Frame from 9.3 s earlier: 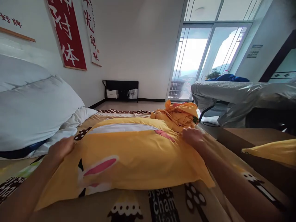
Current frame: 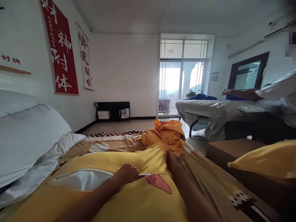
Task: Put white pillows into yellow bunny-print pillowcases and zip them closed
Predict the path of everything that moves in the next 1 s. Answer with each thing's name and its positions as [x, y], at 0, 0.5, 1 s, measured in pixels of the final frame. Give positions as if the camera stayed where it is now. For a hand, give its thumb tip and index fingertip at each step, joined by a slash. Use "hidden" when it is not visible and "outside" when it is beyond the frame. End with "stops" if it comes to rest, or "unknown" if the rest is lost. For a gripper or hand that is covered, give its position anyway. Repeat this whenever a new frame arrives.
pillow in yellow bunny-print pillowcase: [113, 188] [112, 186] [113, 179]
left hand: [140, 175]/[135, 178] [134, 173]/[128, 175] [83, 133]/[85, 139]

